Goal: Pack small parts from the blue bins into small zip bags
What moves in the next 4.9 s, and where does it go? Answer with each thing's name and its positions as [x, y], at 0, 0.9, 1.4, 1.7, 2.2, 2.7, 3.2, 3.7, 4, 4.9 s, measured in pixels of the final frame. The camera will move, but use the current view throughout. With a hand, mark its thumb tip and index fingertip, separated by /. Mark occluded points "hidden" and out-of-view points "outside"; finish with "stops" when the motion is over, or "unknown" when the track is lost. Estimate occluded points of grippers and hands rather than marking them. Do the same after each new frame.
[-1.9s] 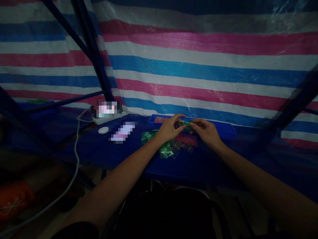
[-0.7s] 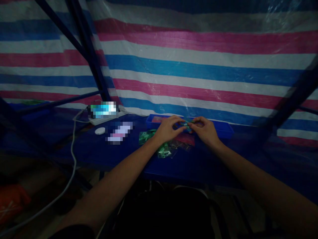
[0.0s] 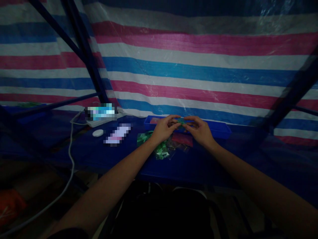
small green zip bag: [181, 122] [171, 127] [183, 125] [181, 123] [183, 127] [180, 122] [185, 128] [185, 125] [185, 127] [188, 124]
left hand: [181, 125]/[182, 118] [175, 121]/[177, 120] [181, 124]/[181, 117] [180, 124]/[178, 113] [181, 129]/[186, 124] [181, 125]/[180, 116] [182, 128]/[183, 118] [181, 131]/[187, 127] [181, 130]/[186, 127] [181, 141]/[183, 132]
right hand: [184, 126]/[185, 120] [184, 128]/[182, 124] [183, 127]/[185, 122] [185, 126]/[186, 121] [187, 122]/[186, 124] [186, 126]/[184, 122] [186, 129]/[188, 126] [186, 127]/[185, 121] [189, 122]/[184, 124] [189, 123]/[187, 119]

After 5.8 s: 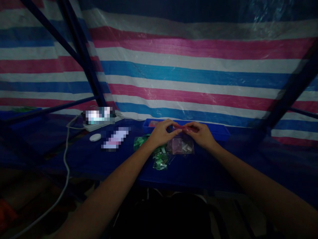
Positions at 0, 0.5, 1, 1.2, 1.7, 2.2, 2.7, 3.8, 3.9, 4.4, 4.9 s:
pink zip bag: [182, 129] [183, 136] [182, 141] [183, 139] [180, 128] [184, 129] [184, 133] [185, 129] [183, 130] [181, 127] [172, 119]
left hand: [181, 131]/[181, 127] [173, 133]/[180, 132] [178, 134]/[181, 128] [179, 134]/[181, 125] [179, 129]/[178, 119] [179, 131]/[179, 119] [185, 137]/[184, 130] [186, 138]/[185, 129] [186, 139]/[184, 131] [180, 130]/[180, 118] [168, 121]/[169, 114]
right hand: [184, 130]/[183, 128] [188, 127]/[182, 129] [183, 137]/[181, 129] [185, 135]/[184, 127] [187, 129]/[186, 124] [187, 128]/[186, 125] [185, 127]/[188, 127] [186, 127]/[188, 123] [186, 127]/[185, 124] [184, 131]/[184, 126] [188, 125]/[189, 123]

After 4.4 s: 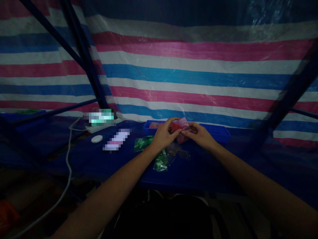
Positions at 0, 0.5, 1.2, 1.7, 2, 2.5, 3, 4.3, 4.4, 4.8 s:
pink zip bag: [180, 129] [172, 121] [155, 115] [161, 121] [164, 125] stops
small clear zip bag: [184, 155] [184, 155] [184, 155] [184, 155] [184, 155] [182, 152] [182, 146] [182, 133] stops
left hand: [180, 131]/[180, 120] [168, 122]/[169, 116] [155, 119]/[154, 106] [160, 123]/[164, 120] [164, 126]/[165, 126] [171, 134]/[168, 126] [172, 133]/[168, 128] [181, 134]/[182, 130] [181, 133]/[182, 130] [181, 137]/[183, 131]
right hand: [183, 132]/[183, 127] [188, 126]/[189, 124] [186, 128]/[186, 126] [185, 129]/[185, 127] [184, 130]/[184, 128] [178, 154]/[175, 142] [183, 154]/[180, 146] [185, 135]/[185, 127] stops

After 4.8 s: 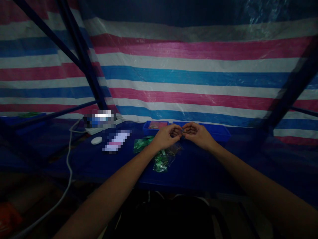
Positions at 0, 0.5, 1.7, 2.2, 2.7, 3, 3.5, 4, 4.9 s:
small clear zip bag: [182, 135] [181, 134] [182, 134] [182, 134] [182, 134] [181, 130] [180, 129] [170, 125] hidden
left hand: [180, 137]/[182, 131] [179, 136]/[179, 128] [182, 133]/[180, 124] [181, 133]/[180, 123] [181, 133]/[179, 124] [181, 130]/[182, 125] [179, 131]/[177, 128] [169, 125]/[165, 120] [175, 133]/[178, 130]
right hand: [183, 136]/[183, 129] [183, 134]/[184, 128] [183, 131]/[183, 131] [183, 131]/[183, 130] [183, 130]/[183, 131] [185, 129]/[185, 130] [183, 134]/[180, 129] [184, 131]/[184, 123] [195, 135]/[192, 129]

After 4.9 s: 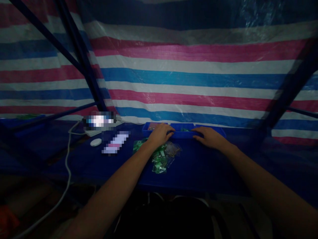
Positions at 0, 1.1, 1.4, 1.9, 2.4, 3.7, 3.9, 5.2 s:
small clear zip bag: hidden [175, 151] [175, 151] [176, 150] [178, 144] [182, 136] [182, 136] [182, 132]
left hand: [174, 134]/[177, 132] [167, 134]/[172, 133] [168, 134]/[171, 133] [169, 134]/[171, 132] [176, 131]/[178, 131] [180, 137]/[182, 130] stops
right hand: [194, 136]/[192, 130] [193, 136]/[188, 133] [184, 141]/[181, 133] [179, 153]/[173, 151] [183, 143]/[177, 142] [183, 138]/[184, 131] [185, 135]/[185, 129] [184, 135]/[184, 130]

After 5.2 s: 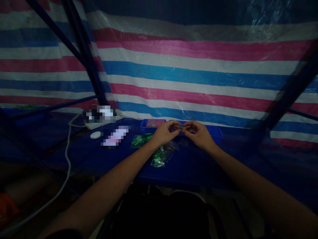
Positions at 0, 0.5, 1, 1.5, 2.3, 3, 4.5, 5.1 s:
small clear zip bag: [181, 129] [183, 130] [192, 124] hidden hidden hidden hidden hidden
small clear zip bag: hidden [174, 144] [174, 144] [176, 142] [180, 130] [182, 131] [182, 125] [182, 130]
left hand: [180, 131]/[182, 125] [180, 132]/[183, 128] [180, 133]/[180, 130] [179, 145]/[180, 141] [181, 135]/[182, 125] [181, 131]/[182, 122] [181, 129]/[181, 127] [181, 130]/[181, 127]
right hand: [183, 131]/[184, 127] [184, 130]/[186, 125] [194, 125]/[192, 122] [196, 125]/[199, 129] [184, 133]/[182, 127] [184, 133]/[184, 128] [185, 131]/[185, 125] [185, 131]/[185, 124]

